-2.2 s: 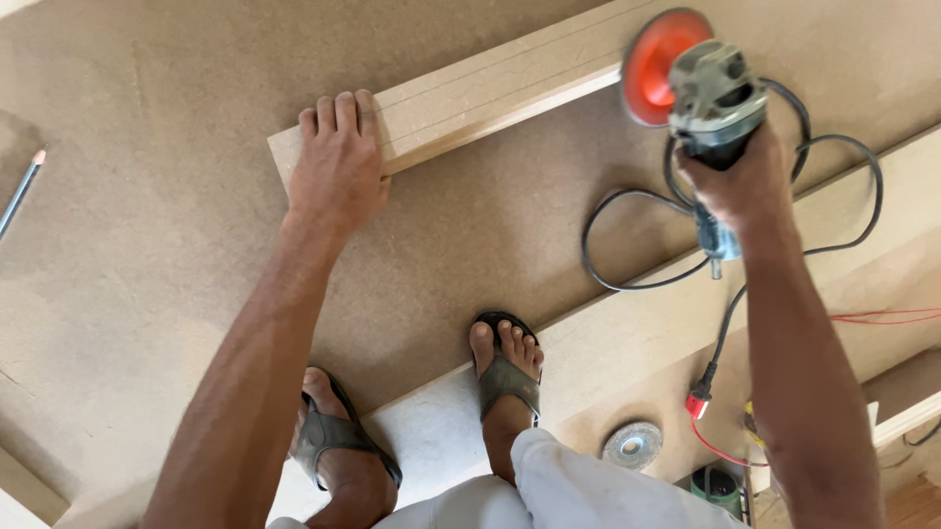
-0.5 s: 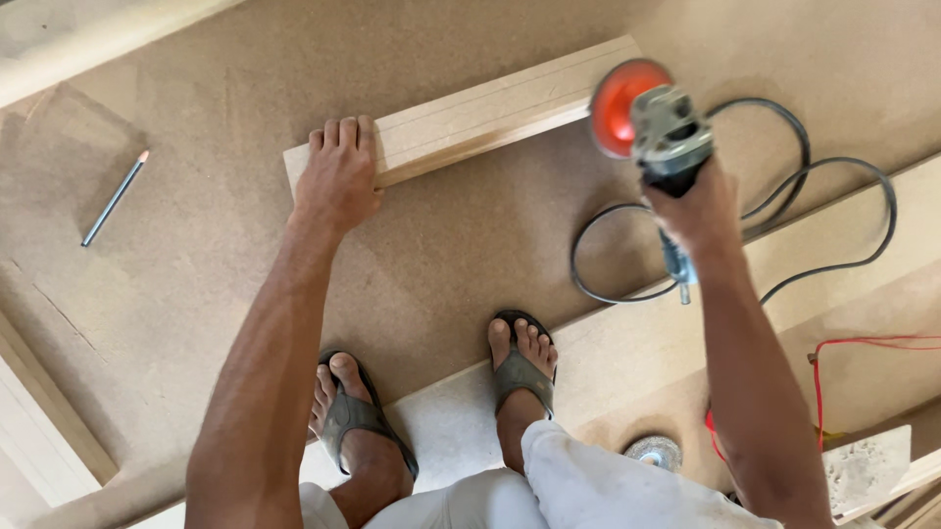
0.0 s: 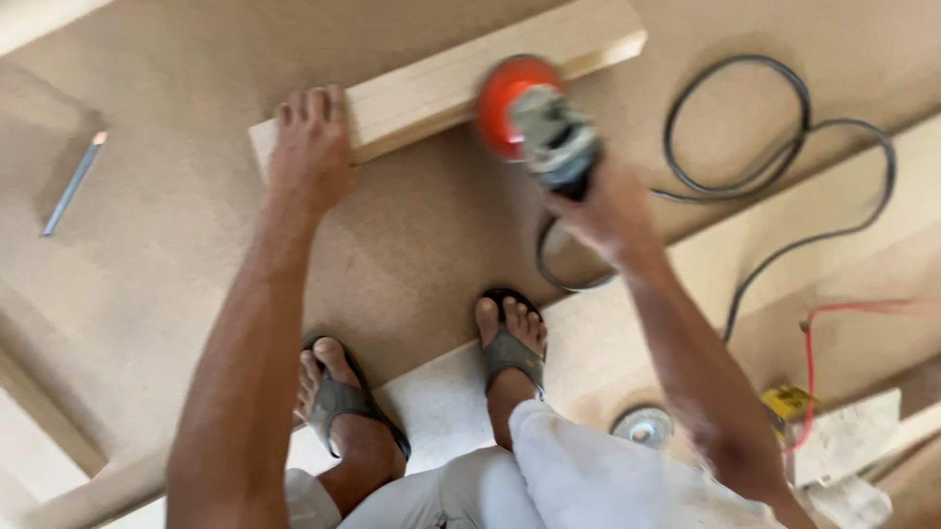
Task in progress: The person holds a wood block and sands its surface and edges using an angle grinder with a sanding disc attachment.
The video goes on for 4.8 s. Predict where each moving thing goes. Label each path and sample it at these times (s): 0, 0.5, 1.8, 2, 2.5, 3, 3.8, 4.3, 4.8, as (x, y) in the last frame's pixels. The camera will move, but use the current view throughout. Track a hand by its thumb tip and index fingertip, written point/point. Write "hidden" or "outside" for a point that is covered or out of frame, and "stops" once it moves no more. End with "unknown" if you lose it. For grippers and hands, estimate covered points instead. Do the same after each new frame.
angle grinder with orange sanding disc: (553, 141) (690, 91) (561, 136) (623, 109) (466, 163) (468, 157) (492, 152) (458, 162) (543, 140)
left hand: (345, 165)/(331, 88) (341, 174)/(325, 90) (366, 169)/(340, 92) stops
right hand: (549, 189)/(580, 150) (657, 140)/(696, 103) (552, 190)/(583, 146) (589, 167)/(624, 134) (481, 210)/(513, 167) (475, 208)/(510, 166) (489, 202)/(532, 165) (464, 213)/(496, 167) (532, 188)/(568, 152)

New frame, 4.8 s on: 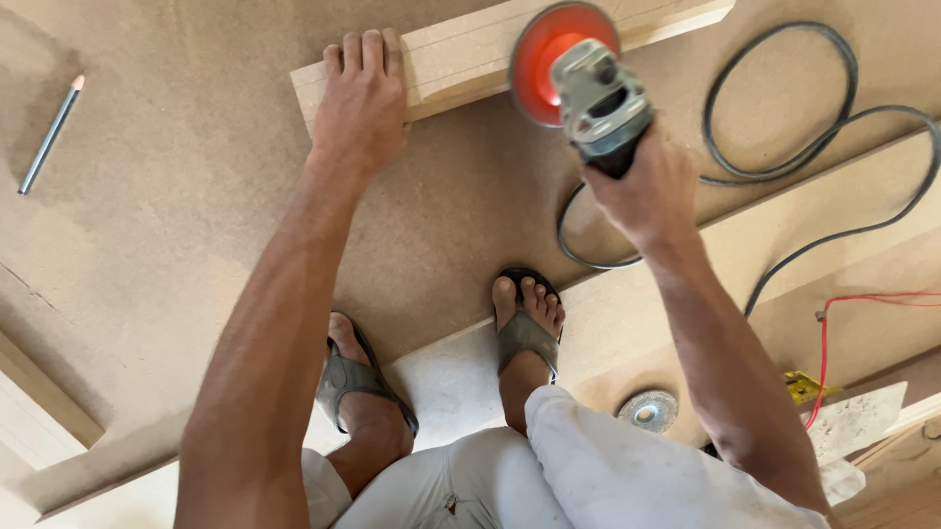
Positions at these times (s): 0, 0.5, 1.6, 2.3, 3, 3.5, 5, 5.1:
angle grinder with orange sanding disc: (601, 109) (687, 93) (712, 88) (827, 48) (554, 106) (521, 106) (572, 103) (546, 106)
long wood block with pencil lines: (507, 47) (508, 48) (502, 44) (515, 39) (520, 30) (520, 30) (502, 31) (503, 33)
left hand: (400, 122)/(384, 31) (402, 116)/(388, 30) (404, 123)/(389, 28) (405, 123)/(392, 30) (405, 114)/(385, 24) (403, 119)/(385, 24) (387, 98)/(375, 22) (389, 103)/(374, 25)
right hand: (583, 161)/(626, 125) (647, 152)/(698, 111) (674, 147)/(716, 107) (765, 98)/(816, 69) (549, 164)/(595, 120) (524, 166)/(565, 119) (562, 160)/(603, 114) (540, 166)/(583, 122)

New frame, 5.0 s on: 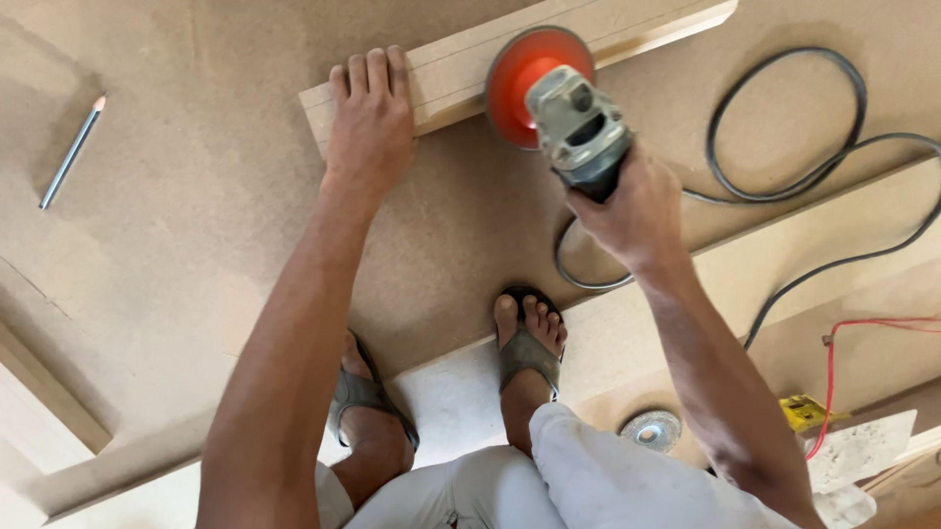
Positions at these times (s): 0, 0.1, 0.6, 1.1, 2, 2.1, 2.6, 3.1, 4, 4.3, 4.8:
angle grinder with orange sanding disc: (579, 129) (553, 132) (516, 137) (739, 76) (560, 118) (547, 120) (515, 114) (716, 75) (564, 103) (519, 112) (563, 99)
long wood block with pencil lines: (512, 57) (512, 59) (519, 58) (511, 62) (509, 45) (511, 41) (512, 42) (503, 47) (505, 36) stops
left hand: (397, 120)/(388, 48) (400, 125)/(387, 50) (401, 129)/(388, 50) (411, 132)/(399, 52) (402, 118)/(381, 29) stops
right hand: (569, 184)/(611, 140) (547, 190)/(590, 148) (524, 195)/(563, 145) (700, 133)/(745, 94) (551, 173)/(596, 131) (540, 173)/(585, 136) (517, 172)/(560, 129) (675, 136)/(720, 89) (558, 160)/(600, 113) (527, 172)/(567, 117) (556, 163)/(597, 118)

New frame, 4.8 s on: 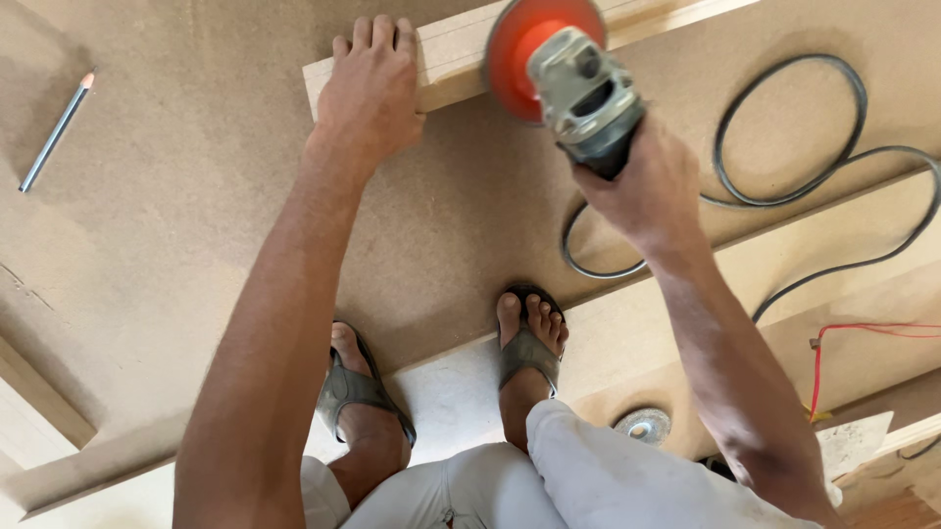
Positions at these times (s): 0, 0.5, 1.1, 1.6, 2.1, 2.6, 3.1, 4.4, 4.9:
angle grinder with orange sanding disc: (585, 98) (569, 108) (847, 63) (578, 118) (603, 112) (865, 66) (589, 117) (841, 67) (568, 101)
left hand: (415, 117)/(401, 20) (413, 115)/(401, 21) (411, 119)/(402, 23) (413, 113)/(401, 20) (416, 112)/(405, 18) (415, 116)/(405, 24) (406, 111)/(396, 14) (406, 109)/(399, 17) (405, 94)/(396, 17)
right hand: (576, 163)/(618, 119) (565, 166)/(609, 116) (789, 112)/(838, 71) (571, 174)/(606, 130) (595, 170)/(630, 120) (812, 114)/(848, 82) (583, 172)/(621, 127) (783, 110)/(828, 80) (567, 150)/(610, 98)

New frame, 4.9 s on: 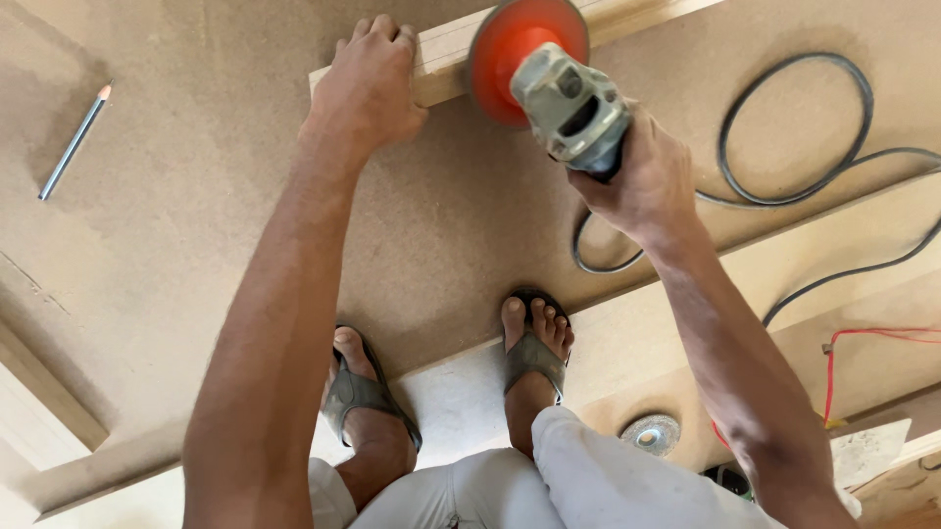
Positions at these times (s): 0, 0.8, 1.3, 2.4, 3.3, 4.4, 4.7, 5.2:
angle grinder with orange sanding disc: (572, 112) (616, 92) (535, 118) (654, 87) (619, 88) (633, 96) (530, 110) (538, 97)
long wood block with pencil lines: (522, 38) (532, 29) (540, 22) (523, 20) (519, 22) (526, 24) stops
left hand: (414, 110)/(405, 37) (409, 103)/(403, 39) (404, 105)/(398, 39) (393, 92)/(388, 36) (401, 91)/(398, 25) (415, 102)/(399, 15) stops
right hand: (572, 159)/(613, 108) (602, 150)/(645, 101) (555, 170)/(582, 99) (625, 140)/(660, 94) (614, 145)/(656, 94) (606, 149)/(648, 111) (530, 169)/(575, 130) (536, 158)/(584, 123)

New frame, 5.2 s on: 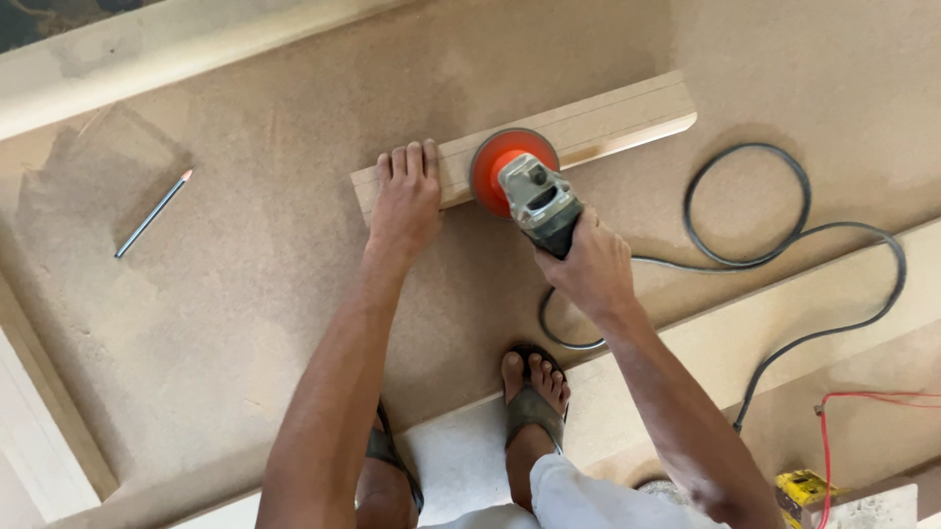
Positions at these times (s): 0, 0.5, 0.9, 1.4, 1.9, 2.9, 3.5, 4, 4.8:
angle grinder with orange sanding disc: (538, 200) (720, 161) (716, 161) (530, 198) (513, 201) (781, 137) (600, 190) (516, 197) (658, 165)
left hand: (431, 203)/(425, 143) (435, 213)/(425, 146) (425, 200)/(420, 145) (423, 196)/(418, 148) (420, 199)/(418, 148) (427, 199)/(422, 151) (440, 216)/(403, 147) (429, 219)/(403, 155) (438, 222)/(413, 159)
right hand: (539, 248)/(577, 219) (690, 203)/(727, 179) (682, 201)/(719, 177) (529, 247)/(567, 227) (517, 253)/(552, 228) (741, 174)/(773, 158) (585, 239)/(615, 208) (519, 247)/(556, 225) (641, 213)/(676, 184)

